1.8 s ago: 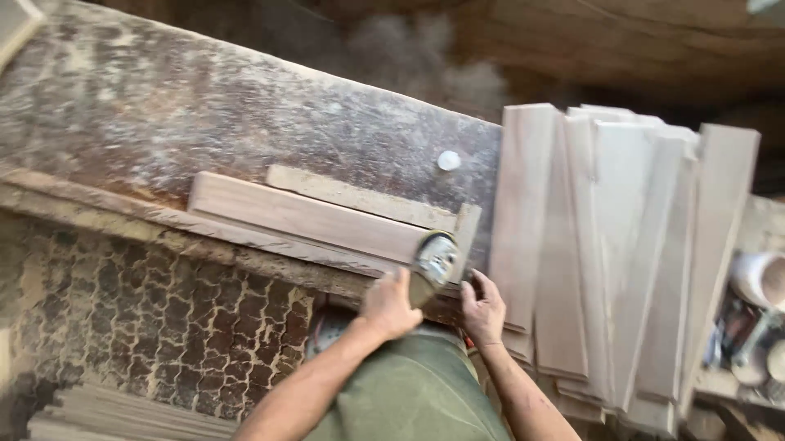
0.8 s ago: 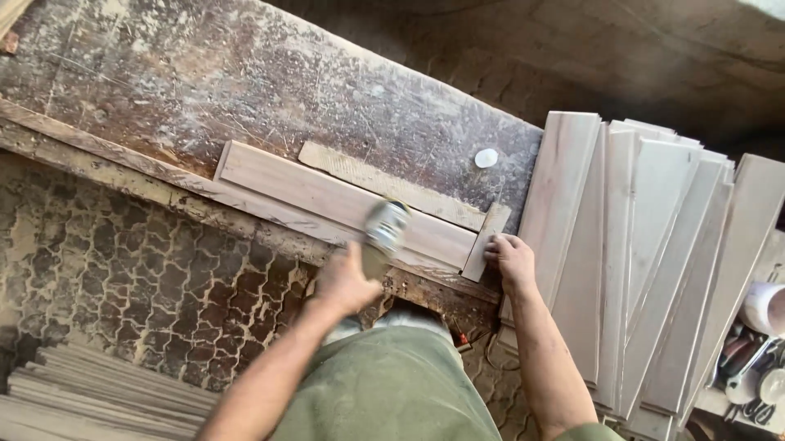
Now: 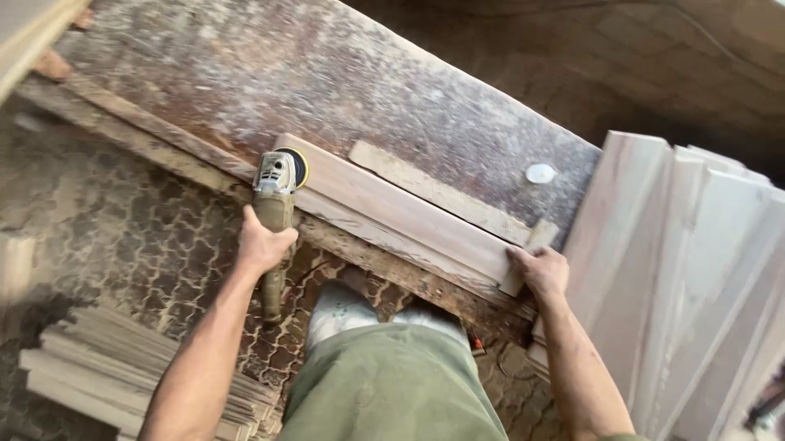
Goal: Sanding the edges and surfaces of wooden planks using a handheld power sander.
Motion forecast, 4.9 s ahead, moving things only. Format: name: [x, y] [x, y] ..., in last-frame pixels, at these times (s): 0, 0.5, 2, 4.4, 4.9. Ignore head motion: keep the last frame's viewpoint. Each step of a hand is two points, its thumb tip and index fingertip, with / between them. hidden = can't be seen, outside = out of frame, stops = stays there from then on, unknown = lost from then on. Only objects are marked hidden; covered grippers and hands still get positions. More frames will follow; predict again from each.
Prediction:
handheld disc sander: [275, 214] [461, 299] [300, 232] hidden hidden
pale wooden plank: [395, 211] [395, 206] [406, 212] [82, 14] hidden
left hand: [300, 239]/[260, 210] [442, 324]/[437, 289] [331, 250]/[286, 229] unknown
right hand: [510, 253]/[525, 264] [507, 249]/[522, 260] [511, 248]/[520, 257] outside [416, 214]/[408, 209]

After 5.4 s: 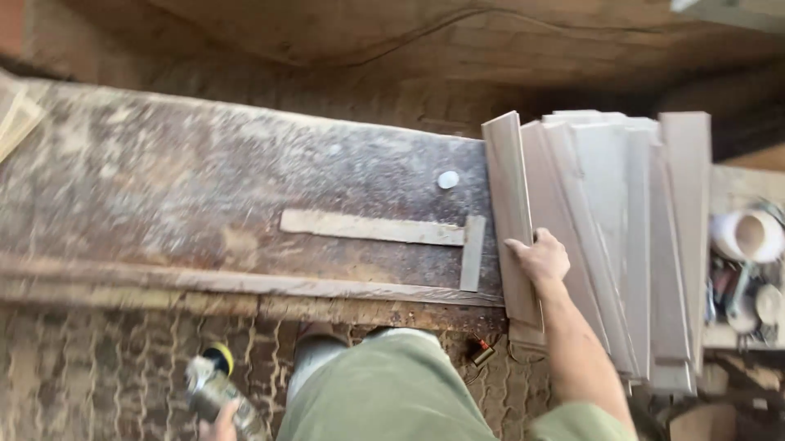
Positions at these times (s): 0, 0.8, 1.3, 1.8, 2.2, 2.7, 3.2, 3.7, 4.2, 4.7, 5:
handheld disc sander: [221, 398] [227, 429] [210, 345] [278, 308] [422, 305] [311, 305] [387, 307] [313, 312] [390, 325] [296, 331] [267, 332]
pale wooden plank with reddish streak: [514, 220] [332, 259] [336, 262] [354, 263] [355, 266] stops
left hand: [232, 401]/[225, 405] [249, 440]/[238, 437] [240, 360]/[219, 352] [300, 325]/[271, 311] [425, 337]/[403, 307] [327, 332]/[296, 313] [391, 342]/[370, 316] [330, 341]/[300, 321] [397, 358]/[369, 326] [313, 357]/[287, 341] [296, 351]/[267, 338]
right hand: [506, 241]/[533, 246] [348, 255]/[353, 255] [376, 280]/[375, 251] [454, 291]/[451, 274] [485, 290]/[487, 276] [459, 270]/[485, 261] [475, 257]/[482, 261] [451, 265]/[482, 262] stops

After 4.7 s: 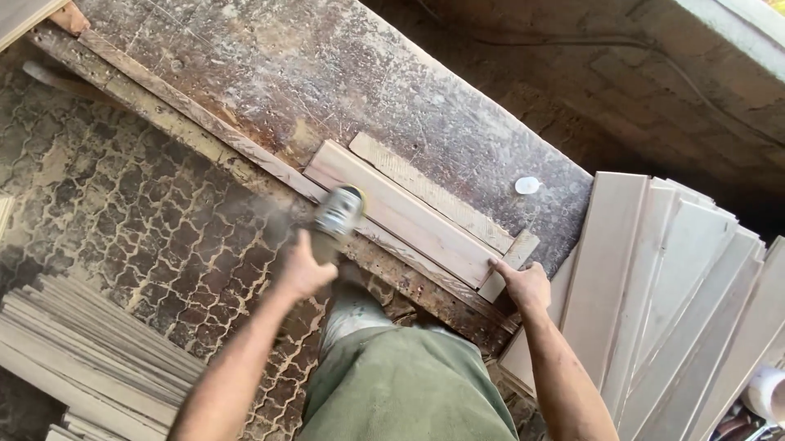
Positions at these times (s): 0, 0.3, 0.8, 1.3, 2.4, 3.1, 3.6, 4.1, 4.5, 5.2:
handheld disc sander: [326, 236] [300, 224] [414, 287] [348, 237] [146, 290] hidden hidden [239, 288] [255, 305] [209, 296]
pale wooden plank with reddish streak: [402, 214] [404, 215] [409, 216] [409, 216] [387, 204] outside outside outside outside outside
pinkish-brown wooden plank: [604, 292] [604, 292] [604, 292] [604, 292] [604, 292] [604, 292] [604, 292] [609, 297] [608, 267] [375, 196]
left hand: [330, 267]/[313, 241] [317, 254]/[296, 229] [401, 312]/[390, 281] [369, 266]/[341, 241] [170, 292]/[163, 299] unknown
right hand: [490, 263]/[518, 275] [489, 261]/[515, 275] [511, 264]/[516, 274] [525, 270]/[528, 269] [402, 202]/[408, 197] outside [379, 217]/[394, 204] [596, 317]/[661, 308] [612, 315]/[623, 325] [395, 197]/[407, 192]

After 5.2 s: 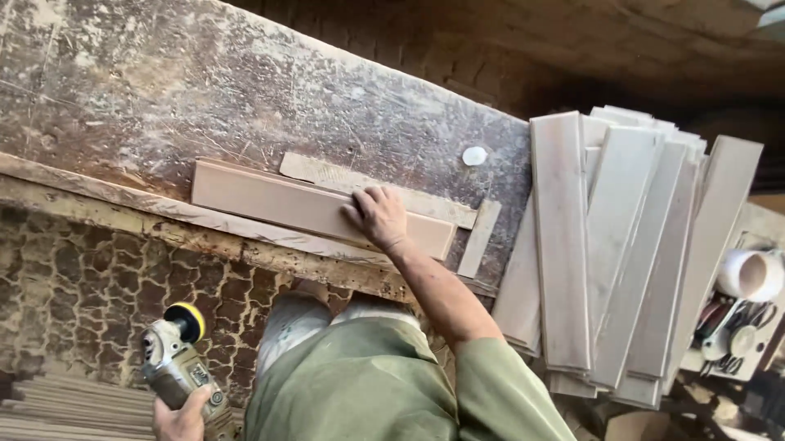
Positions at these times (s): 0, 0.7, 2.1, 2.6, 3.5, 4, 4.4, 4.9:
handheld disc sander: [182, 377] [203, 237] [231, 246] [428, 296] [409, 293] [250, 270] [283, 279] [399, 301]
pinkish-brown wooden plank: [323, 212] [344, 219] [348, 221] [355, 228] [344, 221] [349, 221] [339, 219] [349, 224]
left hand: [203, 394]/[187, 386] [226, 263]/[202, 246] [269, 270]/[228, 251] [418, 323]/[404, 293] [402, 325]/[387, 293] [271, 295]/[249, 272] [310, 308]/[274, 284] [388, 328]/[376, 299]
right hand: [344, 207]/[357, 196] [429, 265]/[431, 241] [461, 244]/[472, 250] [463, 241]/[477, 248] [460, 240]/[477, 249] [463, 236]/[480, 246] [462, 236]/[474, 244] [458, 222]/[463, 228]

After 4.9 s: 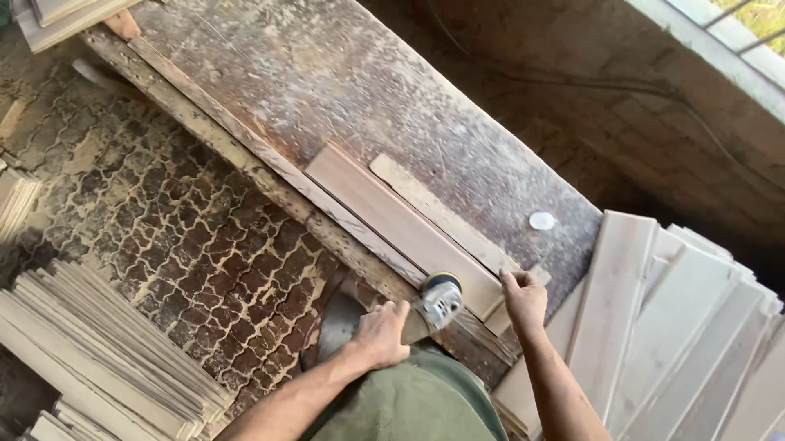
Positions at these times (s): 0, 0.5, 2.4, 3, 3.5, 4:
handheld disc sander: [420, 321] [240, 200] [212, 247] [223, 284] [221, 234] [280, 182]
pinkish-brown wooden plank: [405, 233] [374, 208] hidden outside stops
whitish wooden plank: [610, 318] [610, 318] [595, 324] [586, 308] [392, 215] [398, 224]
left hand: [400, 341]/[400, 310] [245, 228]/[236, 204] [224, 266]/[213, 253] [242, 313]/[226, 253] [231, 260]/[228, 225] [291, 210]/[273, 186]
right hand: [503, 273]/[504, 281] [342, 192]/[361, 162] [564, 348]/[619, 366] [558, 351]/[561, 357] [405, 220]/[408, 208] [440, 281]/[442, 263]

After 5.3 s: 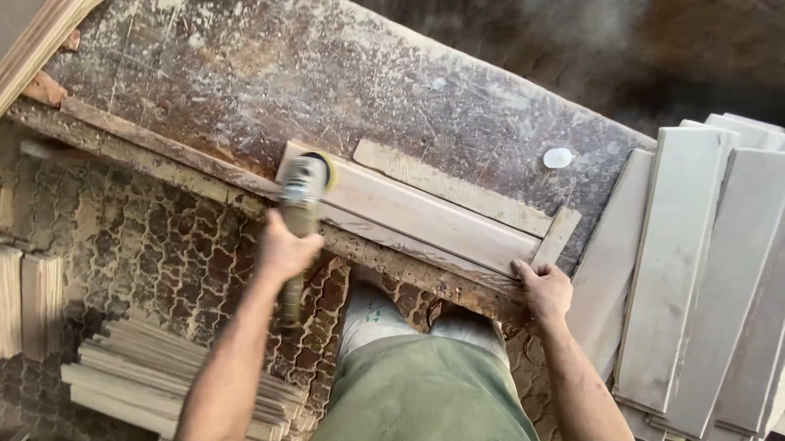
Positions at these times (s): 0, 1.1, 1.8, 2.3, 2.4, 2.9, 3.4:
handheld disc sander: [298, 216] [287, 222] [461, 295] [277, 235] [327, 254] [479, 305] [297, 221]
whitish wooden plank: [411, 212] [411, 211] [405, 207] [403, 207] [396, 203] [402, 203] [381, 207]
left hand: [320, 244]/[296, 221] [312, 254]/[282, 228] [450, 319]/[437, 285] [304, 259]/[275, 238] [343, 282]/[322, 261] [468, 334]/[456, 303] [299, 250]/[287, 227]
right hand: [516, 268]/[527, 280] [523, 253]/[533, 244] [528, 249]/[535, 247] [529, 246]/[536, 245] [527, 245]/[534, 244] [530, 240]/[535, 237] [377, 179]/[382, 163]

